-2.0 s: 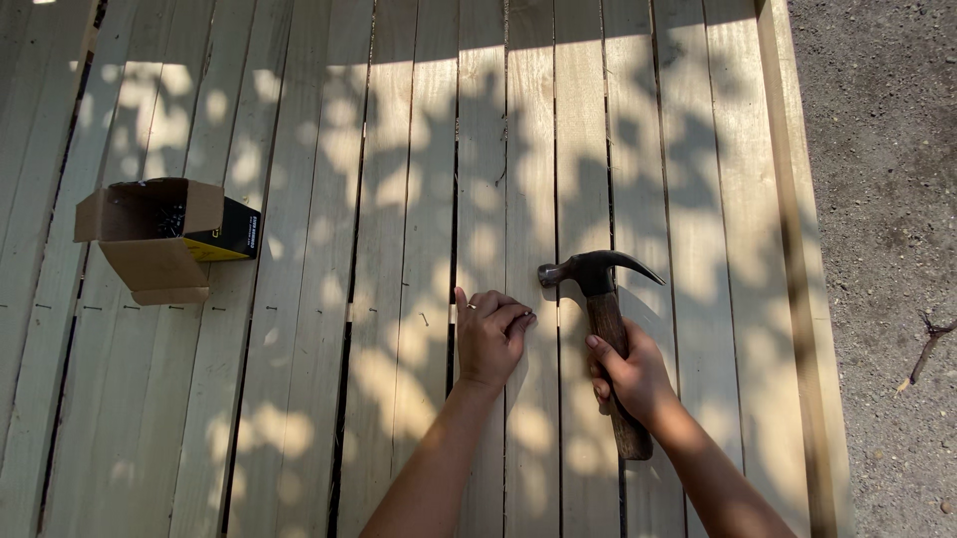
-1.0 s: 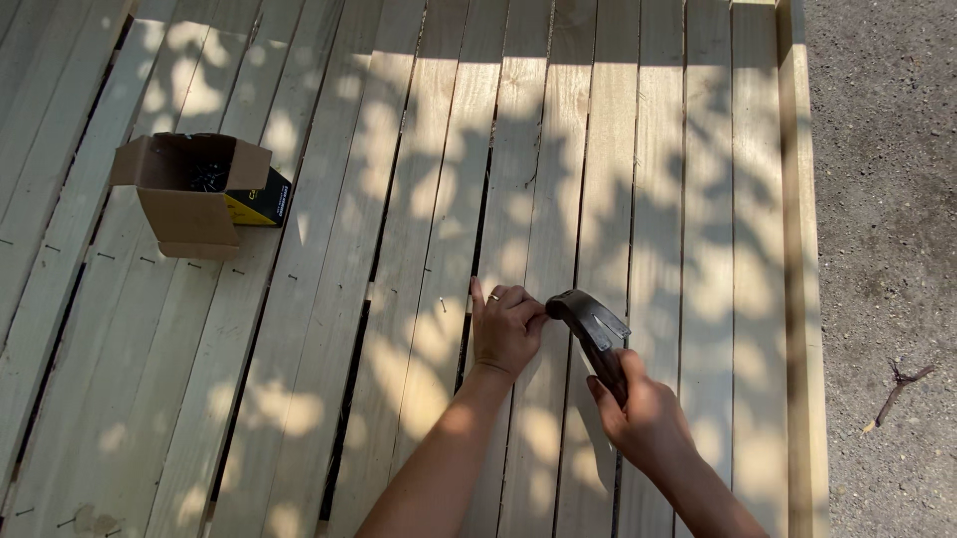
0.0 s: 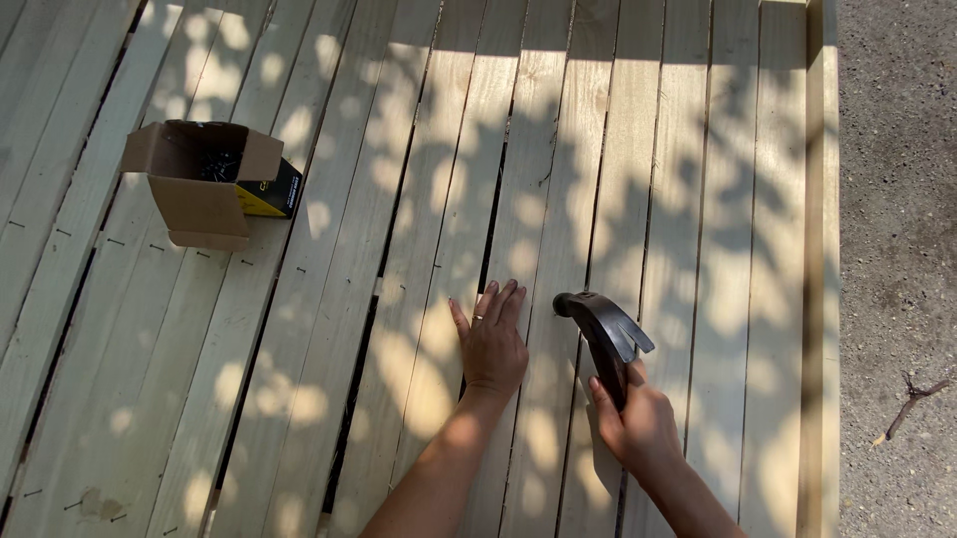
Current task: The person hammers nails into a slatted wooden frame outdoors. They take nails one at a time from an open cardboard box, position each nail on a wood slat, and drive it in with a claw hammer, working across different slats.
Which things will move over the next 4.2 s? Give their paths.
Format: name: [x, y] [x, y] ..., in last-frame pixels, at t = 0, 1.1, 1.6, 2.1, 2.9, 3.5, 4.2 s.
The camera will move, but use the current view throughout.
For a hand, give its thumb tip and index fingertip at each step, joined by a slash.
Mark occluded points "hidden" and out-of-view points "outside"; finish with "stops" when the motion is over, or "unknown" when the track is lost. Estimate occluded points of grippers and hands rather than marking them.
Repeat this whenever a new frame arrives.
claw hammer with wooden handle: [609, 350] [577, 222] [705, 213] [704, 260] [726, 292] [628, 295] [696, 337]
open cardboard box of nails: [209, 179] [300, 180] [511, 228] [501, 217] [497, 216] [516, 225] [516, 225]
left hand: [510, 323]/[518, 292] [346, 194]/[338, 195] [546, 201]/[530, 212] [494, 186]/[495, 177] [490, 188]/[487, 182] [533, 198]/[531, 191] [548, 305]/[546, 298]
right hand: [598, 380]/[618, 365] [552, 248]/[564, 258] [669, 239]/[676, 249] [671, 289]/[678, 299] [690, 314]/[701, 324] [587, 316]/[599, 316] [651, 355]/[664, 347]

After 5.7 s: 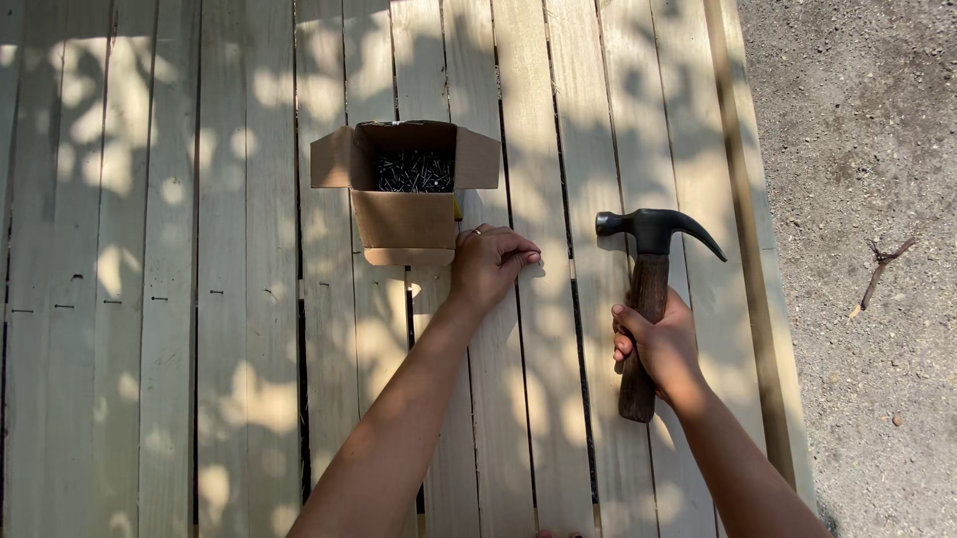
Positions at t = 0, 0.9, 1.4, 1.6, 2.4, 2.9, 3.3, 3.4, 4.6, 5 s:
claw hammer with wooden handle: [649, 282] [648, 283] [646, 287] [628, 302] [631, 301] [624, 291] [608, 285] [603, 256] [642, 201] [732, 201]
small steel nail: [538, 263] [552, 278] [548, 278] stops
small steel nail: hidden hidden hidden hidden hidden hidden hidden hidden [537, 186] [659, 258]
left hand: [534, 255]/[533, 253] [547, 272]/[541, 273] [548, 272]/[539, 273] [546, 271]/[537, 273] [550, 295]/[537, 244] [545, 314]/[530, 237] [536, 310]/[533, 238] [517, 269]/[518, 226] [516, 192]/[510, 191] [655, 266]/[648, 253]
right hand: [615, 307]/[631, 304] [614, 306]/[631, 304] [624, 322]/[640, 318] [603, 335]/[627, 325] [610, 341]/[636, 322] [598, 330]/[622, 311] [587, 320]/[603, 299] [582, 297]/[600, 277] [604, 233]/[614, 228] [667, 249]/[690, 222]

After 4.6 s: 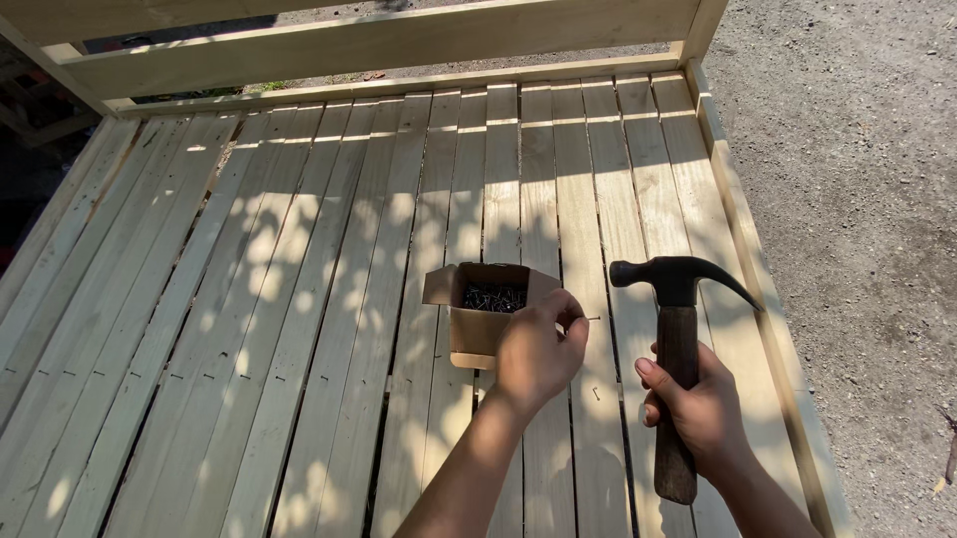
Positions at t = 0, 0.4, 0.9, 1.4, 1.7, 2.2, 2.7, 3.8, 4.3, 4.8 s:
claw hammer with wooden handle: [676, 338] [750, 344] [719, 407] [710, 420] [723, 422] [723, 422] [722, 423] [710, 428] [702, 346] [618, 340]
small steel nail: [592, 318] [692, 384] [672, 442] [641, 371] [647, 378] [652, 382] [655, 390] stops
left hand: [575, 322]/[570, 321] [691, 393]/[685, 382] [673, 449]/[669, 434] [635, 376]/[630, 370] [641, 383]/[635, 380] [644, 386]/[639, 383] [647, 394]/[641, 391] [613, 382]/[634, 368] [538, 332]/[553, 324] [487, 286]/[488, 283]
right hand: [645, 360]/[653, 357] [699, 379]/[718, 358] [678, 436]/[692, 417] [680, 433]/[691, 439] [689, 430]/[701, 439] [687, 431]/[699, 438] [693, 434]/[705, 443] [694, 458]/[714, 456] [678, 368]/[692, 373] [603, 346]/[609, 360]

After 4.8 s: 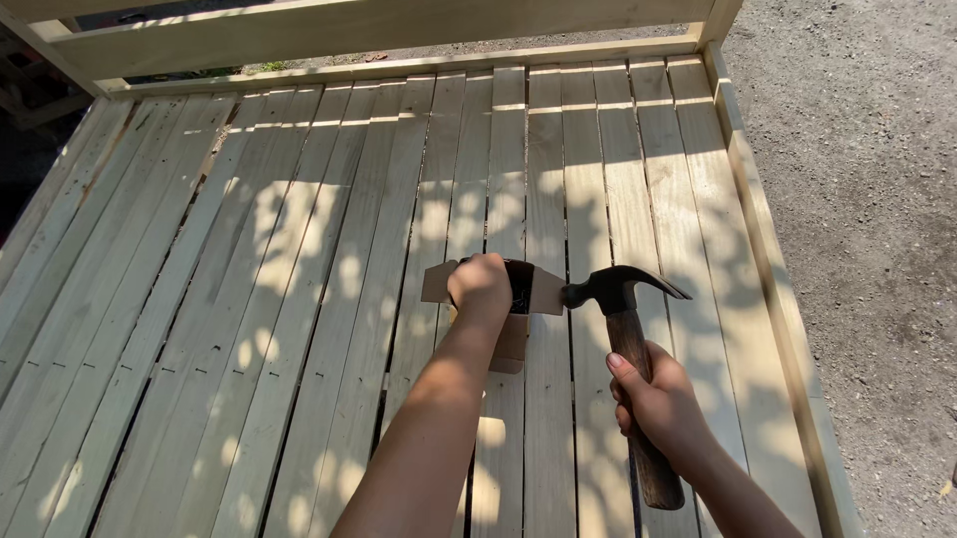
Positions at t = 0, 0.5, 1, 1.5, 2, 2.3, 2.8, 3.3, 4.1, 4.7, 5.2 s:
claw hammer with wooden handle: [627, 342] [734, 376] [796, 439] [784, 444] [787, 444] [786, 443] [787, 444] [789, 444] [785, 442] [763, 455] [763, 447]
small steel nail: hidden [570, 313] [695, 359] [710, 388] [718, 395] [718, 391] [719, 389] [717, 387] [713, 392] [711, 401] [713, 401]
left hand: [489, 281]/[490, 277] [566, 309]/[567, 302] [678, 351]/[676, 353] [693, 390]/[691, 389] [695, 394]/[696, 395] [697, 391]/[699, 393] [696, 389]/[701, 389] [698, 394]/[700, 386] [695, 401]/[698, 397] [699, 410]/[698, 404] [653, 360]/[690, 355]
right hand: [610, 349]/[616, 363] [713, 375]/[710, 389] [770, 442]/[772, 454] [760, 449]/[765, 459] [761, 449]/[766, 461] [761, 448]/[767, 460] [760, 447]/[766, 459] [764, 447]/[768, 460] [758, 446]/[766, 460] [747, 486]/[779, 484] [749, 475]/[781, 471]

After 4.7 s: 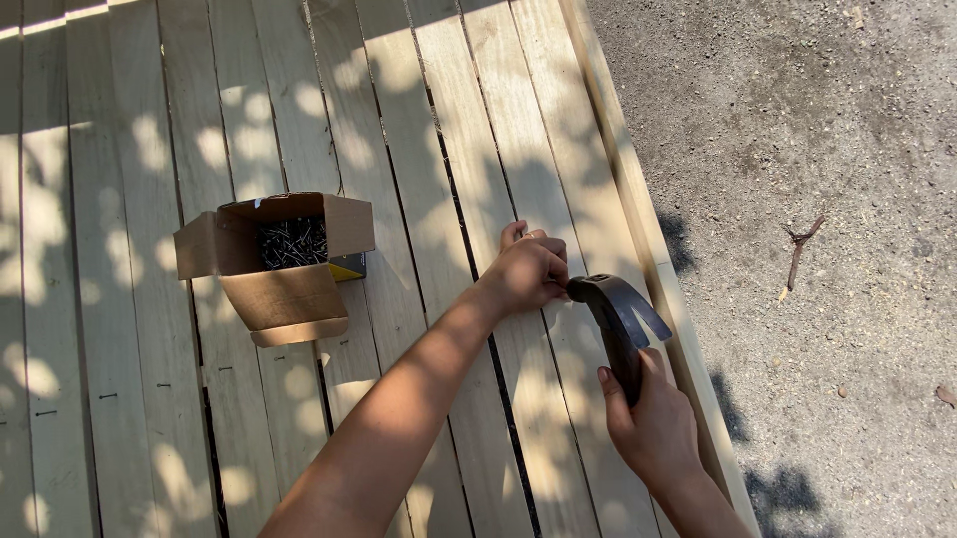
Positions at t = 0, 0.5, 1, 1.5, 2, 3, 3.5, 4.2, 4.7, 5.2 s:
claw hammer with wooden handle: [619, 333] [617, 328] [627, 321] [486, 253] [527, 279] [678, 302] [686, 309] [658, 349] [697, 322] [699, 333]
small steel nail: hidden hidden hidden hidden hidden hidden hidden [597, 278] [563, 239] [617, 264]
left hand: [564, 300]/[562, 295] [512, 262]/[548, 246] [516, 270]/[547, 243] [297, 227]/[294, 213] [301, 212]/[301, 202] [286, 228]/[281, 203] [281, 197]/[279, 203] [598, 277]/[595, 266] [548, 246]/[558, 237] [603, 265]/[607, 257]
right hand: [607, 370]/[636, 356] [606, 360]/[635, 345] [606, 345]/[632, 335] [463, 289]/[485, 294] [500, 309]/[517, 314] [646, 324]/[651, 330] [655, 330]/[653, 323] [632, 369]/[635, 371] [668, 338]/[670, 343] [675, 347]/[678, 354]

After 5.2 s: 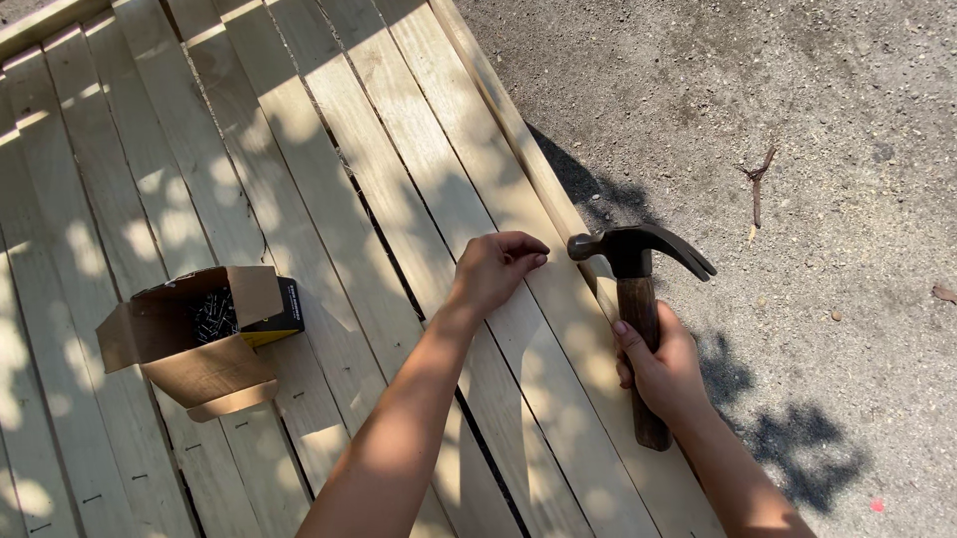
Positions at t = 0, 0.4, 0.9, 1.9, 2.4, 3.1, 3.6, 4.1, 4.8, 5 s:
claw hammer with wooden handle: [637, 303] [645, 301] [636, 301] [601, 303] [613, 292] [531, 294] [356, 286] [371, 308] stops
left hand: [538, 258]/[540, 249] [539, 264]/[543, 256] [538, 264]/[544, 257] [509, 266]/[529, 237] [509, 263]/[532, 246] [345, 339]/[343, 293] [240, 333]/[234, 306] [265, 276]/[266, 263] [257, 285]/[265, 274] [239, 281]/[244, 269]
right hand: [617, 323]/[624, 328] [624, 318]/[630, 325] [615, 322]/[624, 328] [594, 330]/[619, 315] [594, 329]/[620, 309] [513, 333]/[540, 320] [344, 310]/[368, 313] [362, 330]/[385, 333] [365, 325]/[385, 325] [366, 331]/[387, 333]

